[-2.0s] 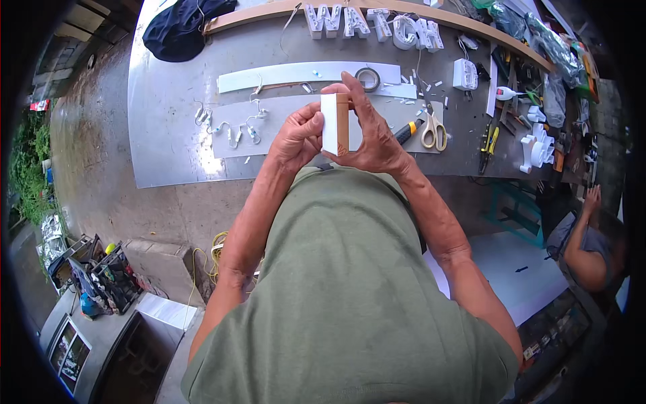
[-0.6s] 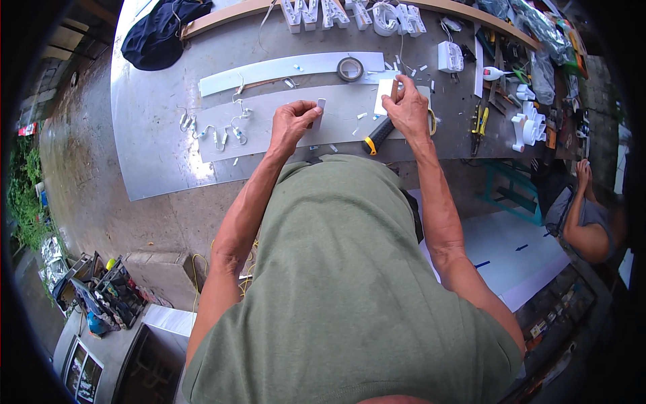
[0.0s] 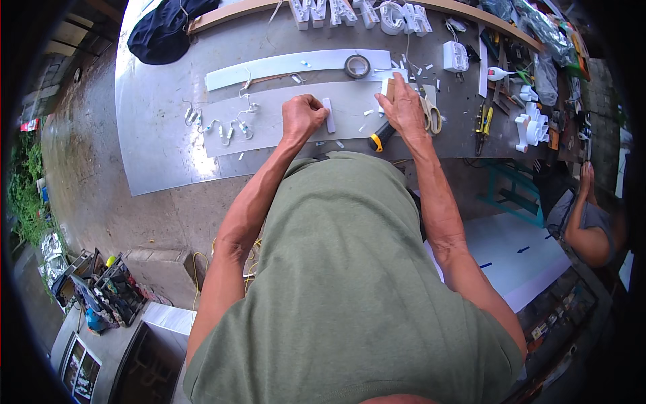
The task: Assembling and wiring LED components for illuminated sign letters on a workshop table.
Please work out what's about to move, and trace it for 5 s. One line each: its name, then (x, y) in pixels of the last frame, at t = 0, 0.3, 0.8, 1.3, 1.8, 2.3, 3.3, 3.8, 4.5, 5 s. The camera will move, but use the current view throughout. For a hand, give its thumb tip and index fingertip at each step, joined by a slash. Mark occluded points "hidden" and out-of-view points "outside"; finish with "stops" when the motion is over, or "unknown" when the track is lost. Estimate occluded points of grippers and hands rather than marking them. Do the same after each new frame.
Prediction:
string of white LED modules: (228, 129) (228, 129) (208, 125) (231, 129) (233, 131) stops
left hand: (326, 110)/(320, 108) (282, 88)/(274, 94) (254, 85)/(242, 80) (316, 117)/(317, 109) (326, 114)/(324, 107) (318, 108)/(319, 105) (320, 114)/(320, 112) (319, 111)/(322, 105) (326, 116)/(319, 99) (326, 127)/(326, 120)
right hand: (378, 94)/(395, 77) (393, 94)/(394, 91) (366, 112)/(364, 111) (327, 94)/(321, 98) (327, 103)/(327, 103) (330, 100)/(324, 101) (330, 105)/(329, 104) (330, 109)/(329, 109) (332, 103)/(328, 104) (335, 119)/(334, 121)

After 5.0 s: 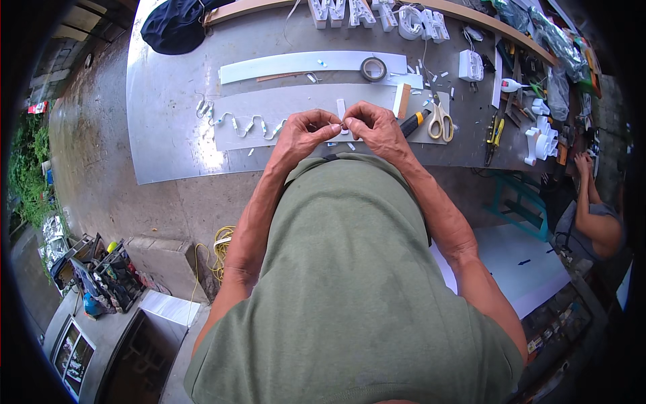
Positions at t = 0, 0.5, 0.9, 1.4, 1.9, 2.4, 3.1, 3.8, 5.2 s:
left hand: (339, 128)/(339, 122) (337, 126)/(333, 125) (337, 128)/(334, 128) (338, 127)/(337, 126) (316, 108)/(320, 107) (326, 119)/(328, 119) (314, 109)/(319, 109) (317, 108)/(321, 103) (333, 122)/(332, 118)
right hand: (348, 121)/(347, 123) (350, 123)/(346, 115) (349, 128)/(347, 123) (395, 83)/(400, 85) (343, 111)/(336, 96) (341, 117)/(339, 110) (395, 73)/(399, 75) (334, 110)/(329, 112) (342, 121)/(344, 117)

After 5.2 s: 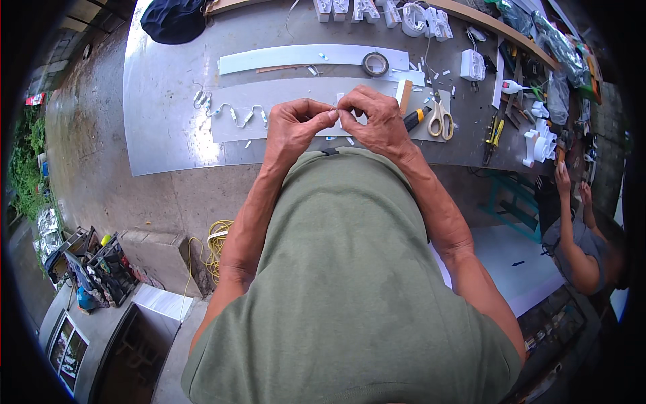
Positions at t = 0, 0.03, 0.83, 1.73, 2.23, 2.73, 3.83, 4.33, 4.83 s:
string of white LED modules: (247, 118) (247, 118) (236, 111) (234, 107) (236, 103) (234, 111) (243, 111) (247, 118) (249, 118)
short thin wire: hidden hidden hidden outside outside outside (376, 71) (318, 102) (347, 125)
left hand: (334, 114)/(332, 111) (333, 115)/(332, 112) (311, 96)/(310, 96) (309, 105)/(306, 104) (313, 106)/(310, 105) (313, 104)/(309, 104) (328, 116)/(328, 107) (344, 145)/(346, 135) (335, 123)/(338, 103)
right hand: (342, 114)/(344, 110) (342, 116)/(344, 111) (431, 73)/(426, 69) outside outside outside (365, 44)/(358, 49) (322, 108)/(323, 115) (327, 115)/(328, 120)

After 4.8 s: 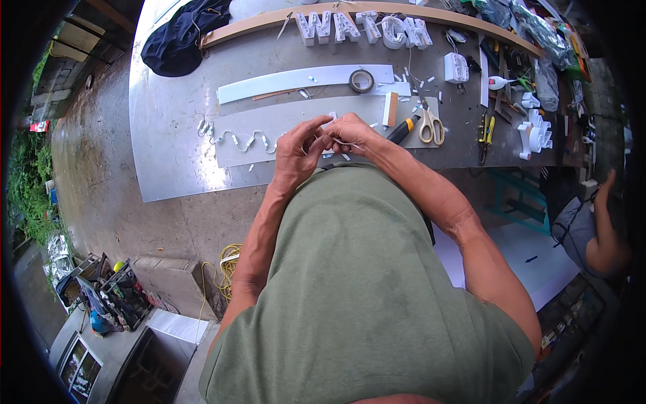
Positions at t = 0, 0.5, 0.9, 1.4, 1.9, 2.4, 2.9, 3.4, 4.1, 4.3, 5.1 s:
short thin wire: (341, 142) (345, 141) (333, 134) (331, 140) (335, 126) (338, 138) (337, 153) (382, 136) (370, 150) (359, 148) (341, 154)
left hand: (329, 141)/(329, 122) (343, 142)/(346, 132) (336, 116)/(336, 115) (334, 116)/(335, 117) (324, 109)/(328, 113) (330, 122)/(334, 124) (336, 132)/(340, 134) (326, 136)/(323, 122) (330, 131)/(328, 127) (327, 129)/(328, 125) (340, 139)/(339, 133)
right hand: (323, 135)/(324, 139) (322, 128)/(325, 133) (347, 104)/(337, 107) (344, 117)/(346, 116) (348, 129)/(350, 128) (363, 115)/(352, 103) (350, 129)/(343, 123) (407, 134)/(404, 129) (390, 145)/(387, 139) (381, 142)/(378, 136) (358, 141)/(354, 135)

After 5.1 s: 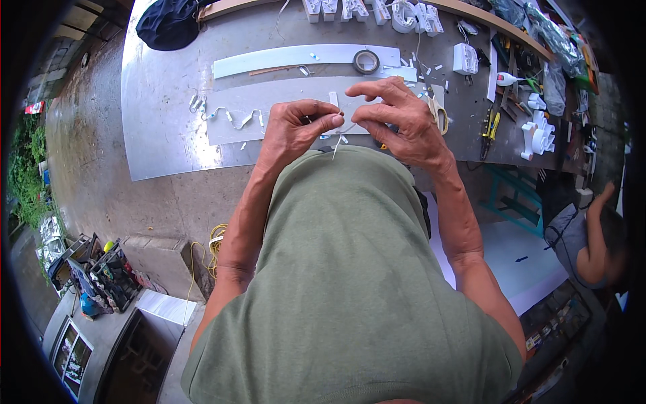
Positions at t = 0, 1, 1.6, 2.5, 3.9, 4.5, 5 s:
string of white LED modules: (244, 120) (243, 123) (242, 124) (242, 123) (242, 116) (244, 114) (243, 105)
short thin wire: (341, 135) (336, 131) (347, 136) (353, 119) (350, 112) (351, 104) (352, 97)
left hand: (341, 119)/(339, 113) (337, 109)/(340, 115) (337, 114)/(336, 106) (350, 122)/(355, 78) (347, 115)/(345, 110) (348, 109)/(346, 103) (345, 102)/(346, 95)
right hand: (360, 123)/(356, 115) (355, 132)/(350, 123) (365, 138)/(363, 133) (365, 121)/(360, 116) (360, 114)/(359, 109) (359, 109)/(362, 102) (359, 102)/(361, 96)

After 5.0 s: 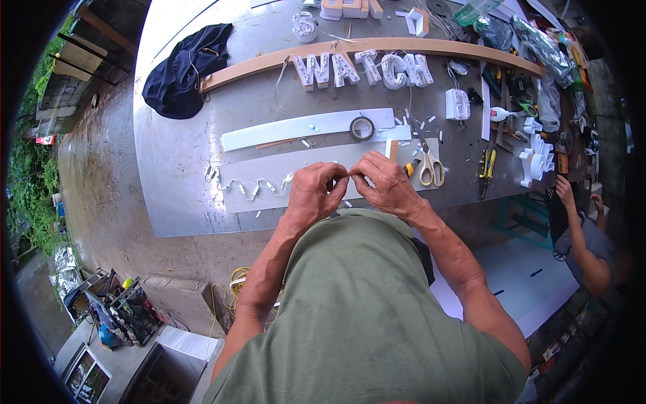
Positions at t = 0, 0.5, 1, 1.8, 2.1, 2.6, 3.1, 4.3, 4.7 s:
string of white LED modules: (254, 190) (257, 186) (261, 175) (257, 195) stops
short thin wire: (349, 175) (347, 170) (350, 167) (340, 215) (341, 219) (348, 206) (339, 222) stops
left hand: (344, 179)/(344, 173) (343, 174)/(343, 169) (343, 169)/(346, 163) (345, 205)/(346, 202) (347, 210)/(347, 206) (345, 205)/(345, 202) (344, 212)/(345, 210) (353, 210)/(350, 204) (347, 208)/(347, 205)
right hand: (356, 179)/(358, 173) (355, 173)/(356, 168) (353, 165)/(354, 170) (362, 203)/(358, 196) (362, 206)/(360, 202) (358, 207)/(354, 201) (361, 212)/(358, 209) (360, 204)/(360, 215) (359, 211)/(357, 201)

